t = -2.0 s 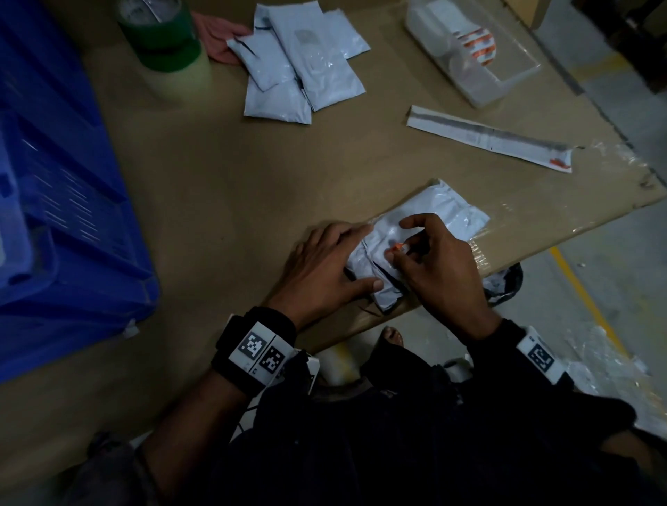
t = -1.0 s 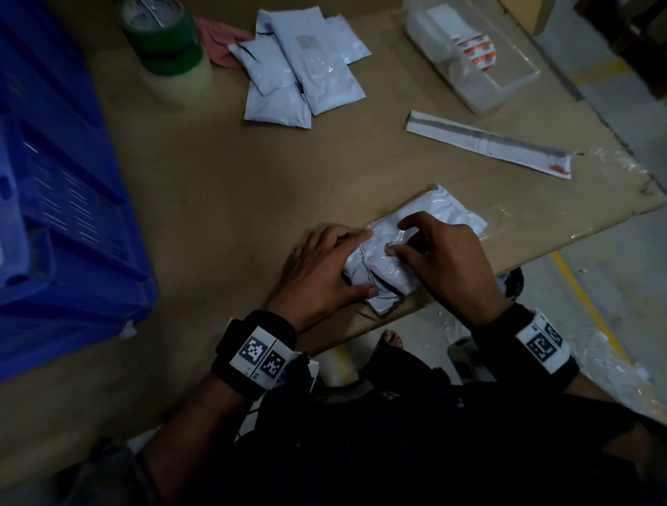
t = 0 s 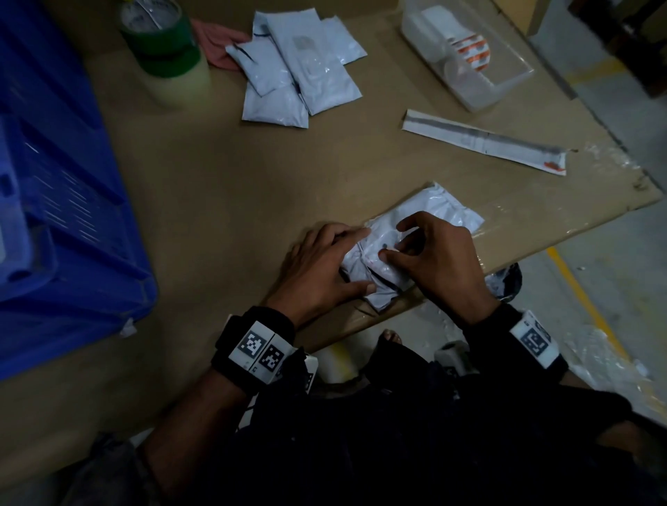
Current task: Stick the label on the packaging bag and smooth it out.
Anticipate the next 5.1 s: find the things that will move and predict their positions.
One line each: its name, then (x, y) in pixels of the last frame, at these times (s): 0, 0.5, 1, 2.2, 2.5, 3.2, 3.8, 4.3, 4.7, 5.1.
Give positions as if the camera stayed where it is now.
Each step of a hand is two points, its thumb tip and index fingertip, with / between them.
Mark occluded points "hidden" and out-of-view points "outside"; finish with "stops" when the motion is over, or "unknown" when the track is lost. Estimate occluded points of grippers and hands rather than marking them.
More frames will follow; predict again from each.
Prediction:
right hand: (382, 253)/(398, 231) (404, 236)/(405, 230) (402, 273)/(410, 240) (397, 287)/(397, 246) (392, 288)/(393, 249) (406, 271)/(408, 236) (388, 290)/(387, 260) (408, 262)/(402, 247) (410, 251)/(402, 237) (401, 269)/(396, 250)

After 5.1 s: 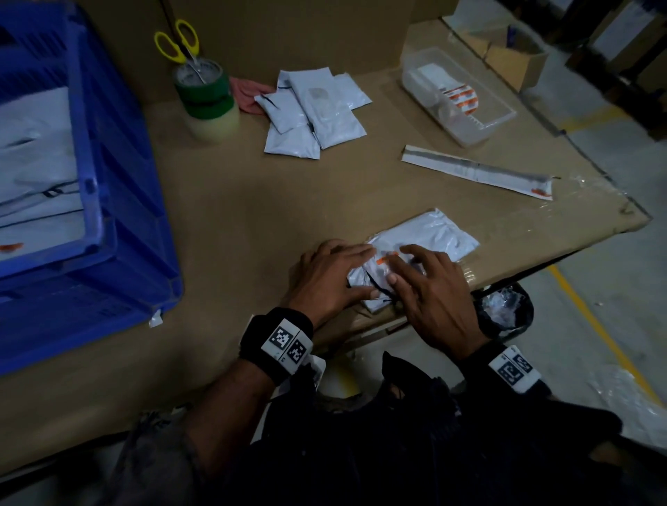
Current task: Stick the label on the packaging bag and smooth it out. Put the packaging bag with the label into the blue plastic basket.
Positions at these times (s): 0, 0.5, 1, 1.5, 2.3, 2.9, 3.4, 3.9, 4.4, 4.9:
white packaging bag with black stripe: (410, 257) (412, 256) (412, 258) (426, 261) (429, 258) (426, 259) (428, 261) (428, 263) (428, 255) (191, 164)
small orange label: (385, 260) (388, 258) (385, 258) (383, 259) (387, 263) (387, 265) (390, 264) (389, 263) (401, 252) (192, 154)
left hand: (378, 292)/(372, 247) (377, 292)/(370, 248) (381, 286)/(368, 242) (365, 293)/(357, 285) (399, 291)/(380, 262) (399, 291)/(378, 263) (400, 293)/(378, 264) (385, 282)/(372, 259) (330, 250)/(331, 235) (26, 204)/(13, 185)
right hand: (396, 275)/(393, 260) (403, 261)/(400, 250) (413, 261)/(411, 242) (420, 312)/(392, 236) (423, 296)/(404, 266) (421, 299)/(400, 260) (422, 299)/(400, 264) (424, 306)/(398, 230) (425, 282)/(403, 225) (236, 189)/(193, 145)

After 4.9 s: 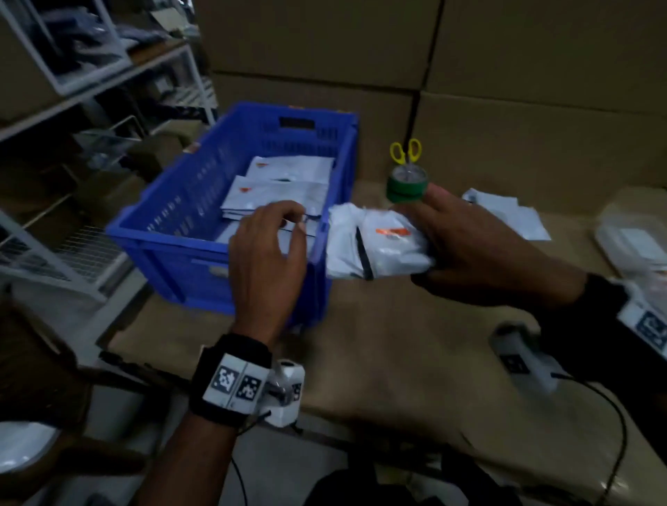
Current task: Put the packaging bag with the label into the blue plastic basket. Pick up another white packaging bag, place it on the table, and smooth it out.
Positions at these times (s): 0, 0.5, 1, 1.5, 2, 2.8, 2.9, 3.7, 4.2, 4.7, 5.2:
white packaging bag with black stripe: (401, 243) (239, 207) (251, 228) (255, 233) (260, 234) (260, 234) (260, 234) (260, 234) (260, 234) (260, 234) hidden
small orange label: (393, 232) (295, 231) (245, 230) (244, 230) (242, 230) (242, 230) (242, 230) (242, 230) (242, 230) (242, 230) hidden
white packaging bag with gray patch: (511, 216) (511, 216) (511, 216) (511, 216) (511, 216) (511, 216) (490, 228) (514, 189) (578, 320) (534, 397) (541, 397)
left hand: (298, 226)/(301, 215) (168, 195)/(174, 190) (159, 185)/(165, 185) (159, 184)/(166, 183) (175, 191)/(176, 194) (467, 346)/(449, 300) (469, 352)/(448, 302) (471, 365)/(447, 302) (457, 344)/(442, 301) (475, 339)/(474, 317) (541, 395)/(537, 356)
right hand: (418, 270)/(401, 228) (251, 220)/(260, 213) (255, 255)/(255, 213) (251, 231)/(257, 216) (280, 221)/(279, 204) (524, 258)/(545, 239) (508, 235)/(537, 227) (518, 188)/(540, 179) (553, 316)/(576, 288) (599, 405)/(590, 388) (567, 411)/(560, 381)

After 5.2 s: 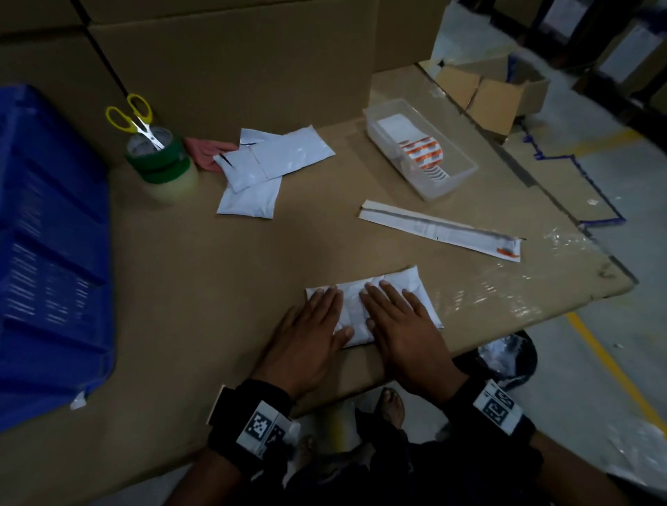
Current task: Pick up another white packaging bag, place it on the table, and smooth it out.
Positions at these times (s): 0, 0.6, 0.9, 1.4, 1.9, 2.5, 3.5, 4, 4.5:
white packaging bag with gray patch: (373, 307) (372, 308) (364, 314) (372, 326) (396, 306) (389, 301) (339, 321) (350, 318) (351, 320)
left hand: (348, 324)/(340, 287) (349, 326)/(340, 286) (344, 328)/(333, 326) (317, 325)/(328, 298) (346, 319)/(351, 297) (361, 310)/(378, 277) (304, 331)/(306, 310) (311, 343)/(300, 323) (314, 352)/(295, 326)
right hand: (375, 323)/(367, 296) (377, 323)/(371, 290) (406, 306)/(397, 281) (395, 333)/(369, 324) (448, 310)/(430, 289) (422, 311)/(403, 284) (358, 320)/(356, 297) (341, 344)/(329, 310) (341, 317)/(342, 288)

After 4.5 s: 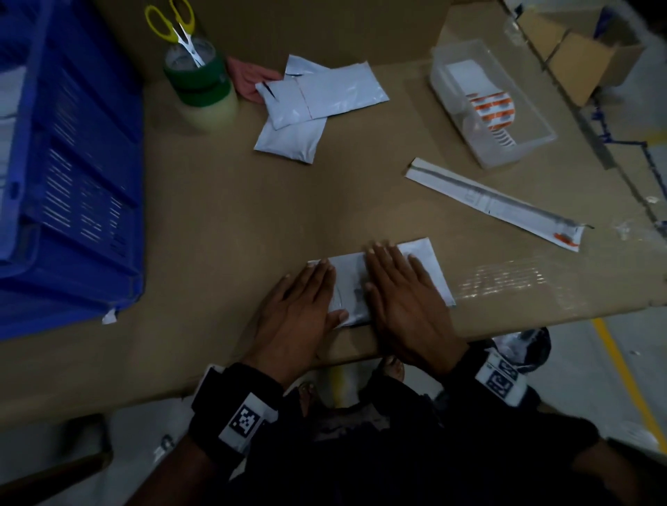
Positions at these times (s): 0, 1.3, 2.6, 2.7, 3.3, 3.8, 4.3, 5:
white packaging bag with gray patch: (380, 283) (378, 287) (374, 290) (372, 290) (383, 314) (426, 276) (433, 281) (441, 272)
left hand: (340, 309)/(322, 279) (376, 309)/(359, 261) (343, 328)/(322, 268) (342, 321)/(325, 266) (345, 311)/(349, 311) (348, 278)/(351, 273) (381, 275)/(381, 275) (404, 300)/(399, 249)
right hand: (374, 279)/(377, 249) (393, 288)/(402, 247) (403, 304)/(412, 265) (409, 300)/(416, 264) (386, 327)/(397, 302) (431, 306)/(416, 298) (474, 298)/(437, 273) (444, 283)/(452, 250)

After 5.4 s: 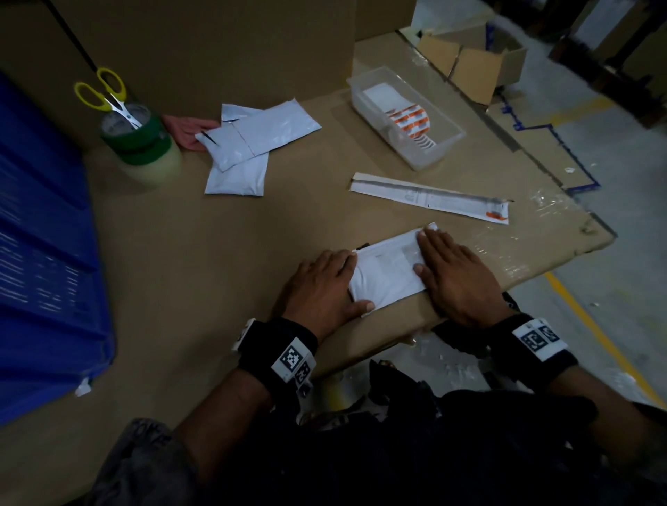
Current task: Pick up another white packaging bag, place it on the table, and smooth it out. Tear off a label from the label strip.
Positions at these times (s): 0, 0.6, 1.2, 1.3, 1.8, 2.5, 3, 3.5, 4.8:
white packaging bag with gray patch: (391, 270) (398, 267) (390, 270) (388, 271) (405, 268) (420, 258) stops
long white label strip: (429, 198) (429, 198) (429, 198) (429, 198) (430, 197) (428, 211) (430, 211) (429, 211) (513, 63)
left hand: (371, 302)/(353, 252) (372, 301)/(352, 249) (371, 303)/(355, 248) (372, 303)/(354, 249) (387, 249)/(367, 248) (455, 199)/(456, 183) (460, 195)/(459, 185) (460, 193)/(460, 189) (556, 21)/(538, 18)
right hand: (420, 262)/(422, 232) (394, 273)/(389, 245) (392, 286)/(394, 242) (401, 285)/(405, 238) (456, 204)/(448, 195) (478, 208)/(475, 195) (486, 209)/(476, 196) (484, 210)/(475, 198) (555, 43)/(559, 33)

